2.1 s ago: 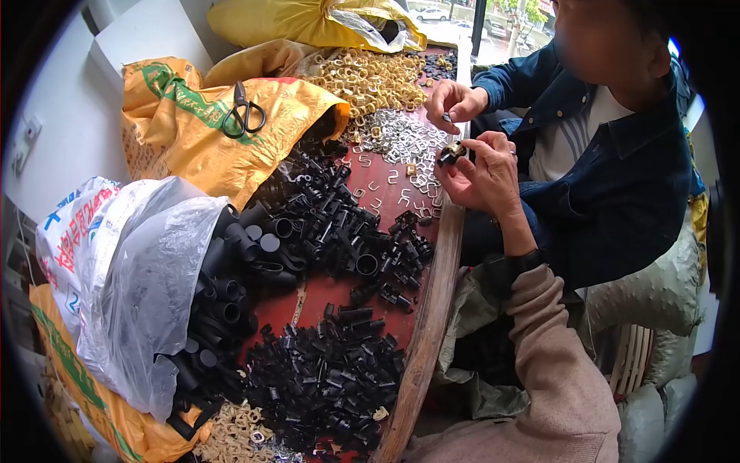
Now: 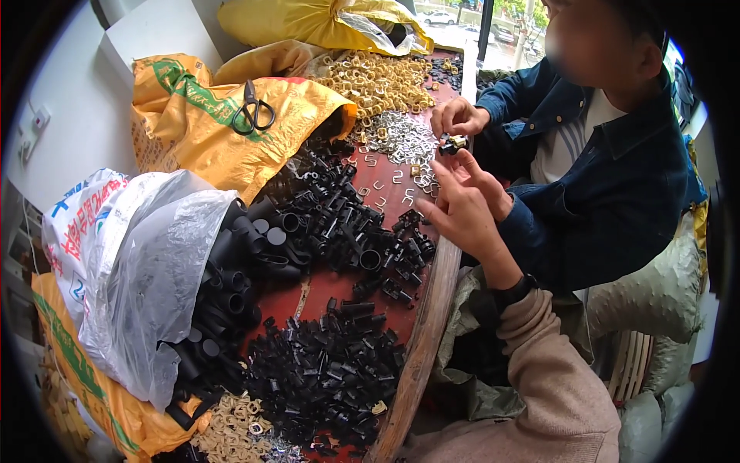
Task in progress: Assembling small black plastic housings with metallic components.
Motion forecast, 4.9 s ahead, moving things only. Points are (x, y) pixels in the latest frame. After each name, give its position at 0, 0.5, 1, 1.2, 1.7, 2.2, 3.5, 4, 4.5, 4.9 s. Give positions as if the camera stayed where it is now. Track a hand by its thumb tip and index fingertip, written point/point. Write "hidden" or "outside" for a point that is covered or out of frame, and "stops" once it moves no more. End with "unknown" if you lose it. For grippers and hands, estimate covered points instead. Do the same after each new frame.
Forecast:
right hand: (423, 206)/(431, 165) (416, 239)/(416, 192) (402, 269)/(394, 221) (401, 274)/(393, 227) (406, 270)/(404, 218) (402, 283)/(394, 236) (390, 307)/(377, 281) (382, 325)/(368, 304) (371, 395)/(359, 391) (322, 451)/(314, 450)

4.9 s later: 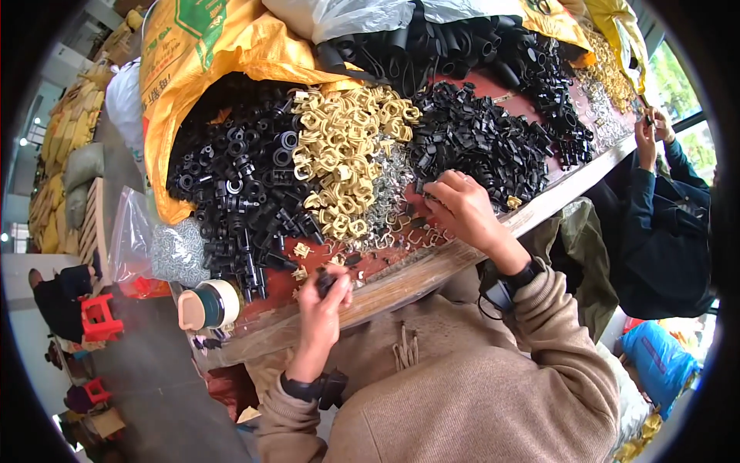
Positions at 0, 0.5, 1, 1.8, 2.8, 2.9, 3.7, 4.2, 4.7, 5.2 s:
black plastic inner housing with stem: (326, 281) (333, 272) (344, 268) (364, 248) (374, 263) (374, 263) (391, 274) (393, 277) (373, 262) (366, 258)
U-shaped metal clip: hidden hidden (409, 206) (388, 228) hidden hidden hidden hidden hidden hidden
left hand: (345, 277)/(341, 270) (353, 270)/(353, 262) (363, 264)/(362, 257) (384, 248)/(379, 238) (392, 259)/(392, 262) (392, 261)/(393, 262) (377, 272)/(395, 258) (392, 285)/(404, 269) (365, 272)/(378, 260) (358, 269)/(369, 259)
right hand: (435, 200)/(432, 192) (413, 192)/(417, 188) (420, 206)/(420, 210) (402, 236)/(394, 224) (403, 268)/(399, 260) (404, 269)/(399, 261) (409, 282)/(403, 274) (408, 292)/(404, 286) (412, 215)/(412, 209) (411, 213)/(412, 203)

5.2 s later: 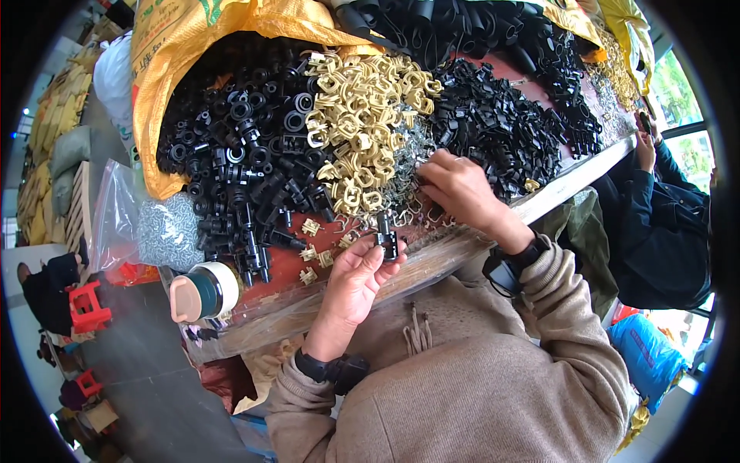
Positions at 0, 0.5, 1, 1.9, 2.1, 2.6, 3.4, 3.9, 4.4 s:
black plastic inner housing with stem: (385, 237) (386, 236) (387, 235) (384, 234) (384, 235) (395, 243) (393, 246) (401, 246) (414, 244)
small metal spring: hidden hidden hidden (407, 214) (402, 229) (414, 234) (413, 249) (418, 254) hidden
left hand: (378, 249)/(388, 238) (376, 247)/(387, 234) (376, 247)/(386, 231) (368, 246)/(389, 229) (365, 246)/(390, 230) (383, 257)/(396, 241) (376, 261)/(391, 239) (387, 260)/(403, 242) (401, 256)/(404, 231)
right hand: (430, 190)/(432, 180) (432, 196)/(435, 187) (432, 209)/(431, 199) (418, 223)/(412, 210) (417, 238)/(416, 226) (423, 239)/(425, 242) (423, 249)/(424, 251) (430, 253)/(433, 245) (427, 266)/(427, 259)

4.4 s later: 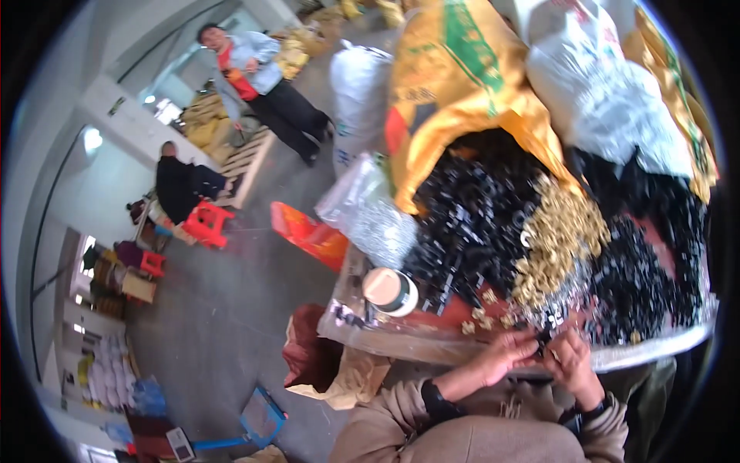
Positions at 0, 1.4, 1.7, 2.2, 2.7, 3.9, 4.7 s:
black plastic inner housing with stem: (542, 340) (514, 330) (511, 323) (527, 326) (530, 333) (530, 344) (542, 328)
beige plastic clip: hidden hidden (538, 307) (536, 338) (543, 343) (525, 351) (538, 339)
left hand: (531, 344)/(540, 329) (505, 335)/(516, 331) (502, 331)/(515, 323) (517, 333)/(530, 324) (520, 341)/(530, 331) (522, 351)/(529, 351) (535, 345)/(541, 326)
right hand: (545, 357)/(549, 351) (536, 306)/(541, 299) (540, 310)/(537, 316) (538, 344)/(541, 332) (552, 344)/(555, 346) (559, 335)/(567, 330) (546, 351)/(550, 351)

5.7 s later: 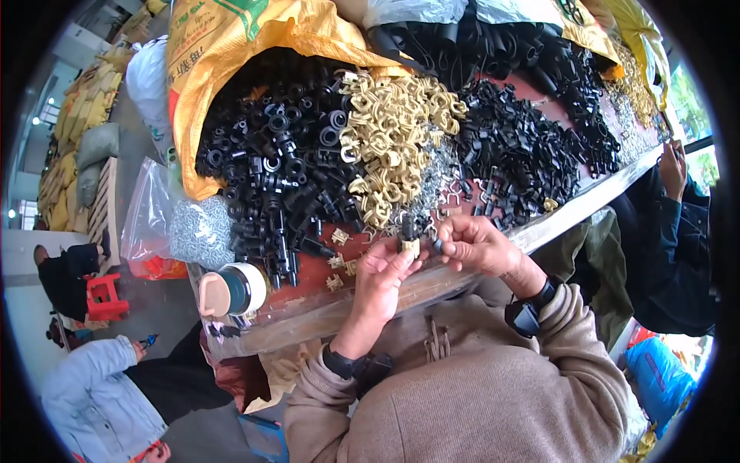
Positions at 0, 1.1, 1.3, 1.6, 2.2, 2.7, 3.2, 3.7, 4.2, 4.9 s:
black plastic inner housing with stem: (409, 235) hidden hidden hidden (387, 243) (374, 252) (376, 242) (385, 252) hidden hidden
beige plastic clip: (409, 247) hidden hidden hidden (383, 252) hidden hidden hidden hidden hidden
black tubular outer shell: hidden hidden hidden hidden hidden hidden (497, 51) (526, 165) hidden hidden
left hand: (410, 252)/(414, 235) (423, 259)/(431, 255) (414, 259)/(426, 249) (400, 254)/(410, 237) (376, 257)/(380, 234) (366, 258)/(372, 243) (366, 255)/(372, 245) (368, 259)/(376, 253) (430, 279)/(433, 260) (431, 264)/(436, 249)
right hand: (443, 248)/(443, 248) (441, 285)/(446, 264) (433, 276)/(437, 253) (433, 270)/(434, 246) (468, 203)/(470, 191) (478, 54)/(482, 31) (488, 58)/(499, 44) (539, 150)/(512, 152) (476, 273)/(466, 259) (457, 265)/(455, 255)

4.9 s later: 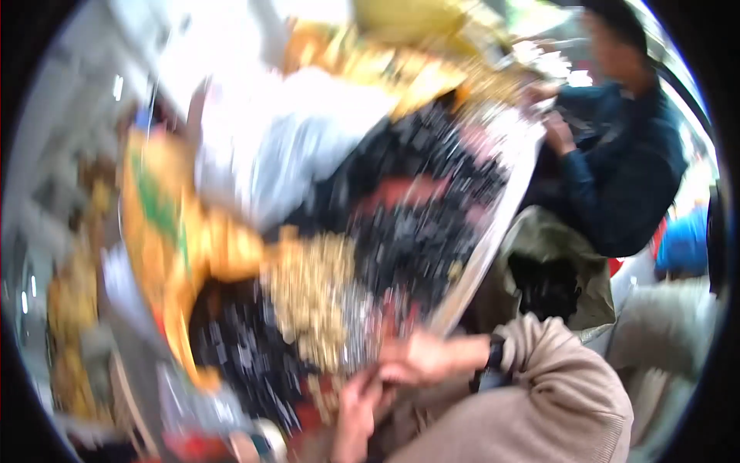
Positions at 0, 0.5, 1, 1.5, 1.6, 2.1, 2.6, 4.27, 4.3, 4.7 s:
black tubular outer shell: hidden hidden hidden (382, 401) (381, 390) (379, 374) (405, 398) hidden hidden hidden
left hand: (376, 379)/(379, 365) (372, 382)/(374, 368) (374, 393)/(375, 376) (329, 388)/(344, 335) (329, 374)/(345, 321) (388, 373)/(380, 350) (418, 399)/(402, 385) (311, 374)/(298, 367) (311, 375)/(298, 368) (388, 385)/(381, 383)
right hand: (385, 374)/(385, 366) (377, 383)/(381, 372) (418, 437)/(374, 411) (390, 432)/(356, 401) (390, 423)/(358, 391) (398, 410)/(361, 361) (415, 415)/(375, 376) (397, 340)/(392, 338) (396, 340)/(391, 338) (384, 376)/(388, 377)

